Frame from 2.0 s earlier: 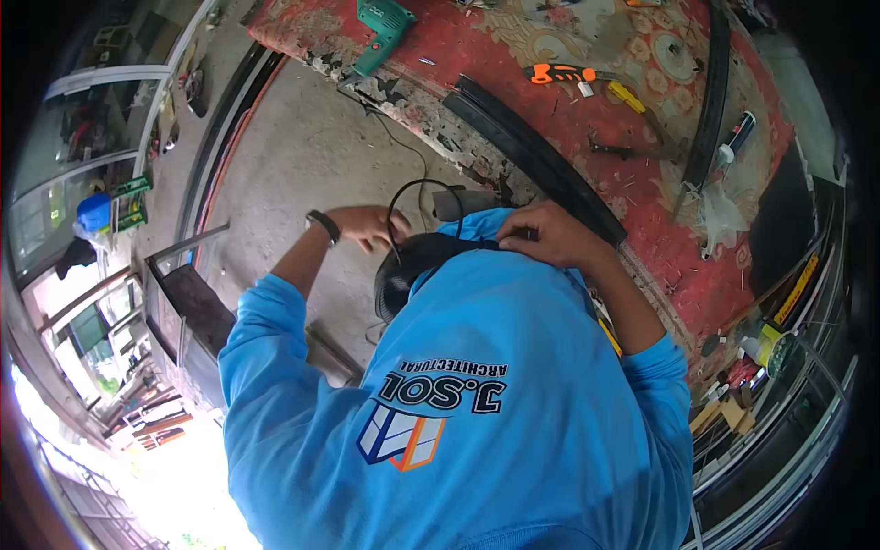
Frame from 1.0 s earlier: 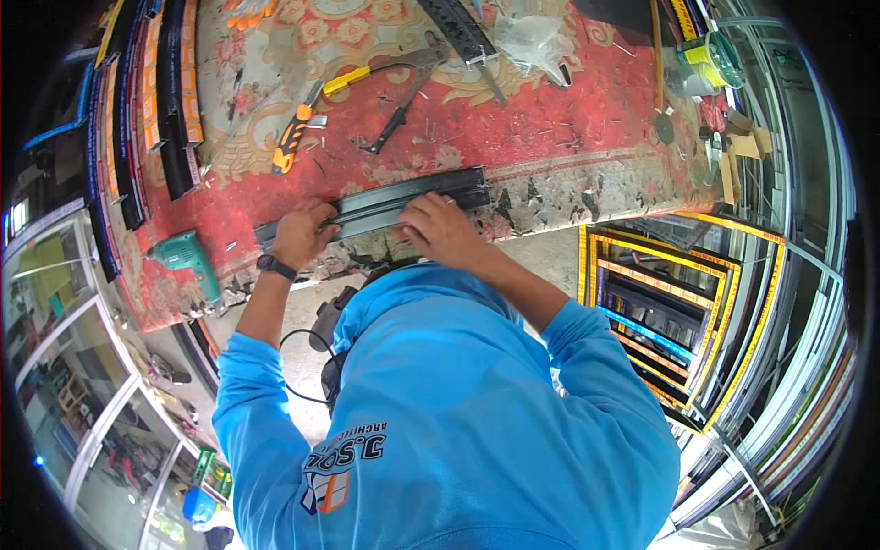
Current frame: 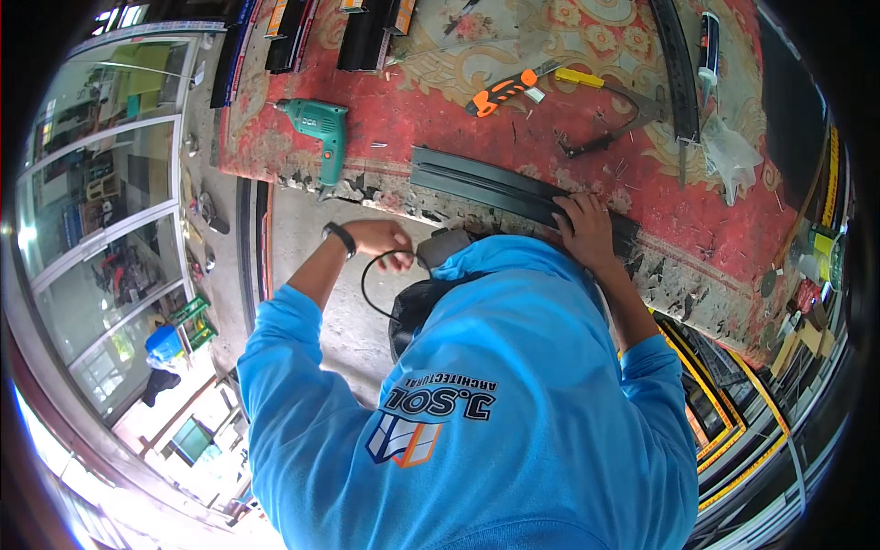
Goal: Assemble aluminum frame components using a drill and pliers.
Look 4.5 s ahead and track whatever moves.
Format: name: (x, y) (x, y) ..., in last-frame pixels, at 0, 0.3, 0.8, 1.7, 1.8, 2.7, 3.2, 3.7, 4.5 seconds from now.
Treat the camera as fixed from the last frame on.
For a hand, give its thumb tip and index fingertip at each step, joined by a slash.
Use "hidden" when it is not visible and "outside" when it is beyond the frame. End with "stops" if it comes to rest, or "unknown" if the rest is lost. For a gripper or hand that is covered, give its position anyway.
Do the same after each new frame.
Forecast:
green electric drill: (322, 126) (322, 126) (322, 126) (317, 113) (297, 118) (307, 114) (310, 115) (317, 116) (318, 113)
long black aluminum profile: (677, 66) (677, 66) (677, 66) (677, 66) (677, 66) (677, 66) (677, 66) outside (670, 40)
left hand: (412, 253)/(409, 264) (412, 310)/(424, 300) (422, 358)/(439, 329) (350, 111)/(288, 122) (337, 113)/(273, 132) (346, 113)/(285, 127) (349, 115)/(288, 126) (354, 118)/(293, 124) (360, 111)/(296, 122)
right hand: (559, 216)/(559, 200) (560, 214)/(560, 198) (561, 215)/(562, 198) (581, 224)/(582, 206) (568, 221)/(572, 202) (566, 218)/(575, 205) (608, 130)/(624, 117) (668, 95)/(691, 82) (701, 208)/(703, 207)

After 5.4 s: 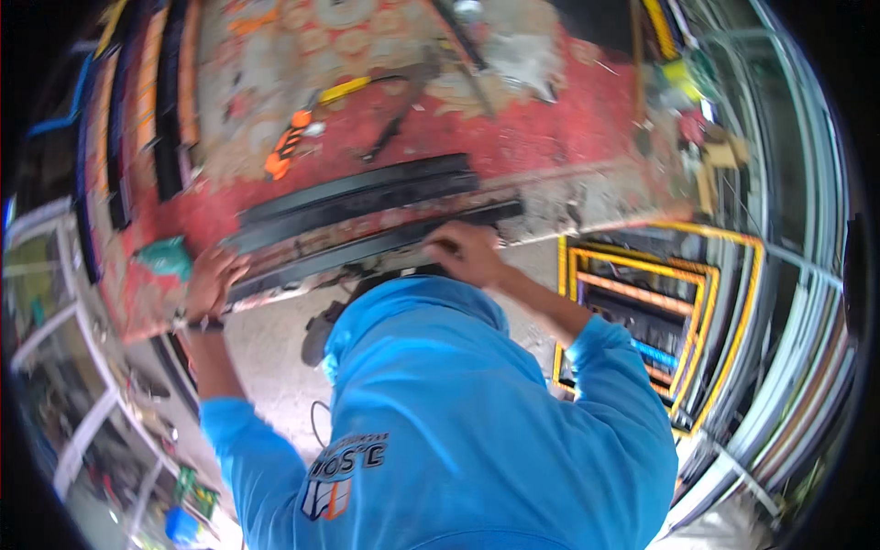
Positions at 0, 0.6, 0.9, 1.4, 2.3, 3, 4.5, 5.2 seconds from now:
green electric drill: (166, 258) (166, 258) (166, 258) (166, 258) (166, 258) (166, 258) (171, 274) (431, 250)
short black aluminum profile: (360, 205) (582, 185) (591, 187) (704, 200) (655, 155) (638, 185) (646, 161) (663, 209)
long black aluminum profile: (369, 246) (382, 250) (382, 250) (402, 237) (403, 235) (382, 241) (349, 248) (364, 243)
left hand: (228, 253)/(231, 243) (397, 204)/(410, 197) (423, 204)/(434, 201) (403, 242)/(405, 205) (383, 251)/(397, 213) (383, 252)/(405, 211) (201, 280)/(170, 266) (432, 307)/(415, 249)
right hand: (432, 250)/(429, 239) (545, 165)/(519, 164) (578, 170)/(554, 168) (625, 162)/(628, 164) (547, 176)/(557, 175) (521, 211)/(527, 191) (529, 202)/(526, 184) (531, 213)/(525, 194)

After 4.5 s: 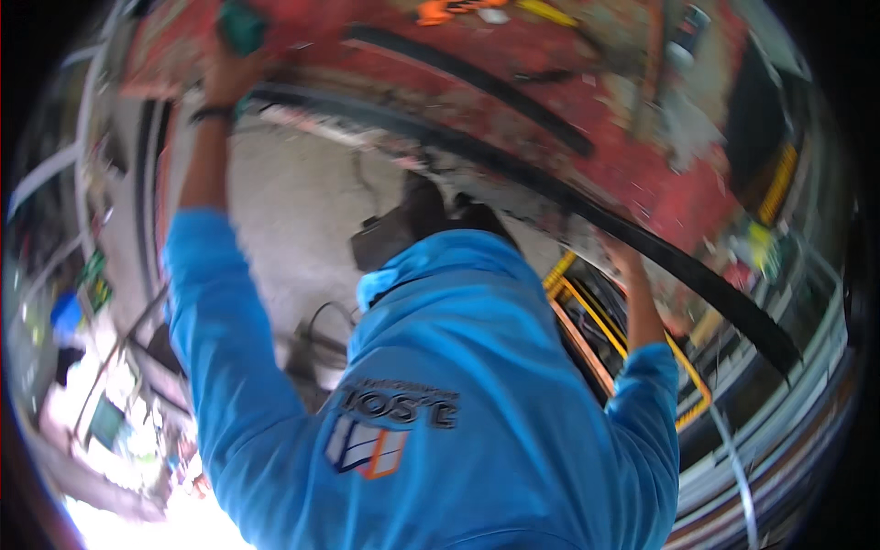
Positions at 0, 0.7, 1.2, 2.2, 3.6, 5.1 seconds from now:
green electric drill: (241, 27) (552, 207) (558, 223) (559, 220) (567, 203) (594, 203)
short black aluminum profile: (694, 275) (683, 311) (689, 324) (691, 323) (681, 326) (668, 338)
long black aluminum profile: (433, 135) (438, 144) (445, 147) (444, 148) (433, 155) (401, 144)
left hand: (255, 60)/(241, 23) (502, 249)/(512, 186) (531, 257)/(535, 209) (534, 249)/(536, 206) (557, 209)/(538, 209) (578, 220)/(573, 189)

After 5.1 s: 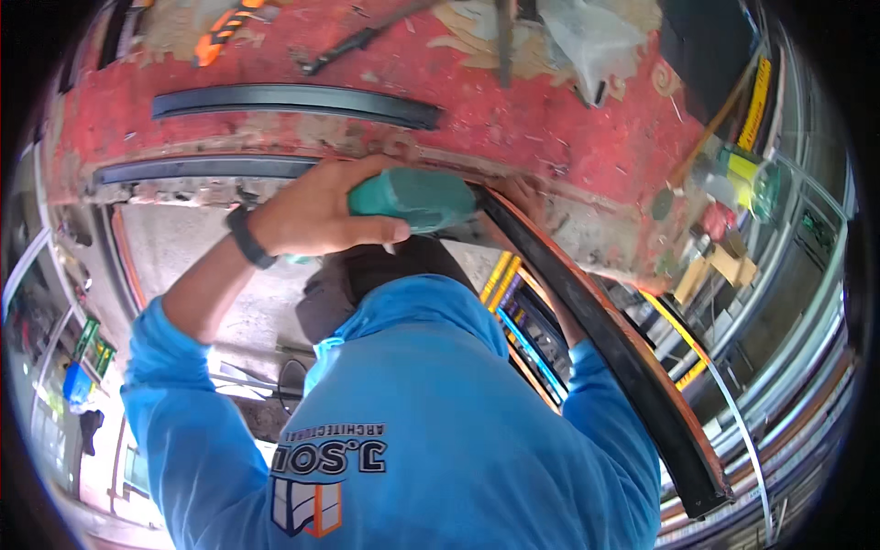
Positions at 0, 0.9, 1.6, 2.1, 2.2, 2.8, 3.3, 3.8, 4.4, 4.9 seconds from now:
green electric drill: (410, 201) (91, 111) stops
rivet pliers with yellow and black handles: (369, 30) (369, 30) (369, 30) (369, 30) (369, 30) outside (413, 104) (355, 176) (304, 186) (287, 158)
short black aluminum profile: (612, 337) (609, 292) (606, 246) (592, 45) (567, 33) (553, 58) (553, 58) (553, 58) (553, 58) (558, 66)
long black aluminum profile: (268, 168) (306, 156) (262, 146) (291, 143) (285, 147) (276, 132) (276, 132) (276, 132) (276, 132) (316, 132)
left hand: (402, 226)/(406, 178) (122, 112)/(93, 92) (470, 200)/(518, 137) (538, 131)/(542, 84) (534, 111)/(534, 70) (396, 5)/outside (408, 129)/(401, 77) (342, 225)/(345, 159) (301, 232)/(307, 156) (293, 183)/(299, 129)
right hand: (487, 212)/(492, 190) (485, 204)/(494, 186) (567, 180)/(575, 165) (580, 46)/(579, 43) (593, 55)/(594, 46) (562, 137)/(564, 131) (573, 112)/(564, 103) (402, 151)/(391, 142) (337, 184)/(361, 106) (518, 133)/(537, 113)

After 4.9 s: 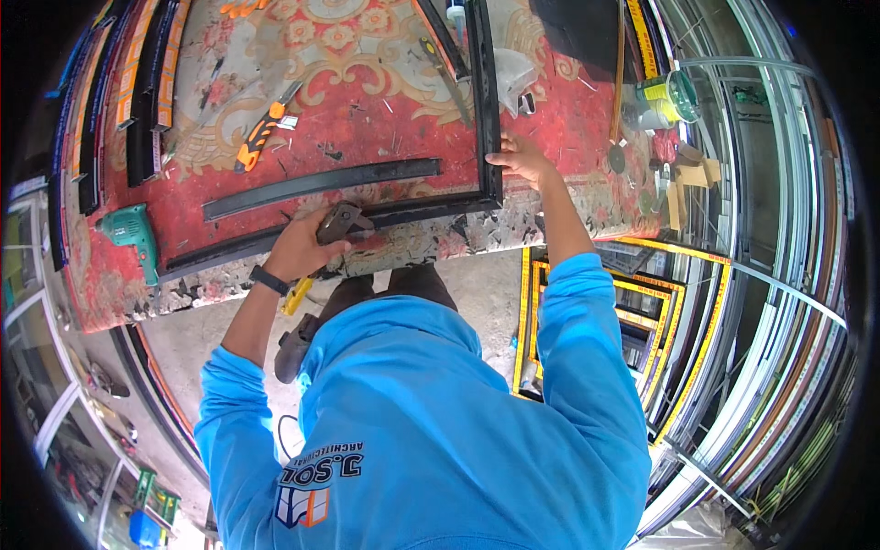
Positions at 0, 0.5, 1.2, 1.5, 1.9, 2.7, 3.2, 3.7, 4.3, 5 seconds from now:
rivet pliers with yellow and black handles: (330, 236) (342, 253) (444, 266) (470, 255) (478, 248) (479, 257) (472, 258) (479, 260) stops
short black aluminum profile: (487, 99) (607, 167) (634, 222) (637, 213) (639, 210) (634, 233) stops
long black aluminum profile: (330, 227) (326, 242) (317, 230) (324, 223) (323, 227) (318, 238) (317, 226) (315, 226) (313, 230) (313, 235)
left hand: (347, 248)/(334, 209) (352, 265)/(334, 239) (453, 261)/(437, 246) (479, 249)/(461, 239) (484, 243)/(465, 240) (476, 291)/(464, 292) (482, 286)/(471, 284) (504, 281)/(497, 280) (497, 279)/(497, 282) (496, 277)/(498, 279)
right hand: (485, 158)/(490, 139) (504, 220)/(505, 194) (495, 225)/(491, 207) stops

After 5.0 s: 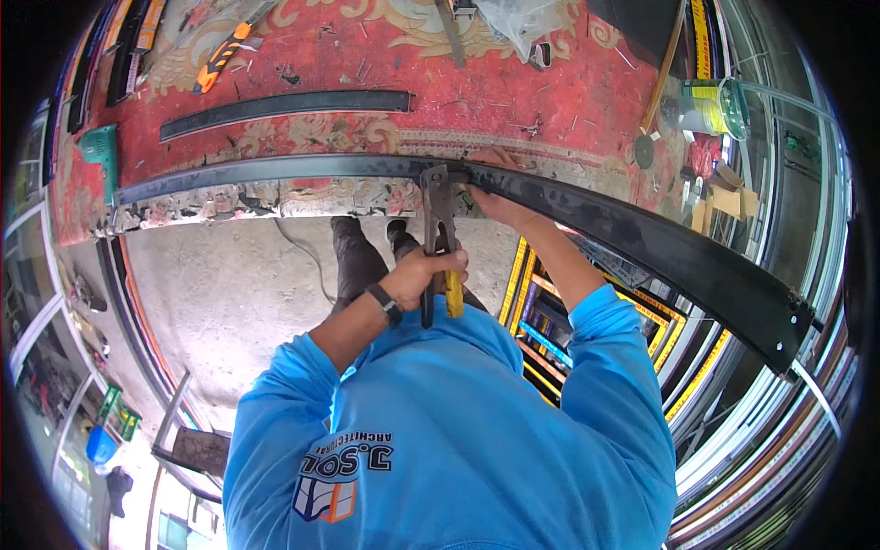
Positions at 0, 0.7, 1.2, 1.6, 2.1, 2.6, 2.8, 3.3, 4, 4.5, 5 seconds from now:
green electric drill: (100, 148) (100, 148) (100, 148) (100, 148) (100, 148) (100, 148) (100, 148) (105, 132) (145, 194) (378, 215) (377, 209)
rivet pliers with yellow and black handles: (440, 224) (436, 224) (427, 217) (434, 223) (228, 269) (301, 32) stops
short black aluminum profile: (646, 243) (631, 242) (631, 212) (627, 214) (574, 151) (582, 138) (596, 178) (600, 190) (607, 209) (641, 251) (642, 252)
long black aluminum profile: (286, 168) (288, 162) (292, 160) (289, 169) (287, 161) (292, 152) (301, 143) (332, 155) (298, 165) (285, 164) (283, 165)
left hand: (460, 251)/(465, 254) (453, 248)/(458, 252) (410, 258)/(413, 251) (457, 245)/(452, 248) (212, 292)/(196, 285) (300, 76)/(301, 58) (284, 64)/(273, 46) (145, 124)/(98, 145) (155, 262)/(151, 186) (372, 255)/(369, 202) (374, 245)/(370, 198)
right hand: (472, 187)/(472, 164) (468, 185)/(470, 165) (468, 184)/(470, 167) (469, 183)/(470, 163) (456, 182)/(466, 160) (465, 169)/(469, 151) (480, 169)/(491, 152) (487, 167)/(491, 152) (463, 177)/(474, 177) (475, 194)/(477, 168) (474, 192)/(477, 169)

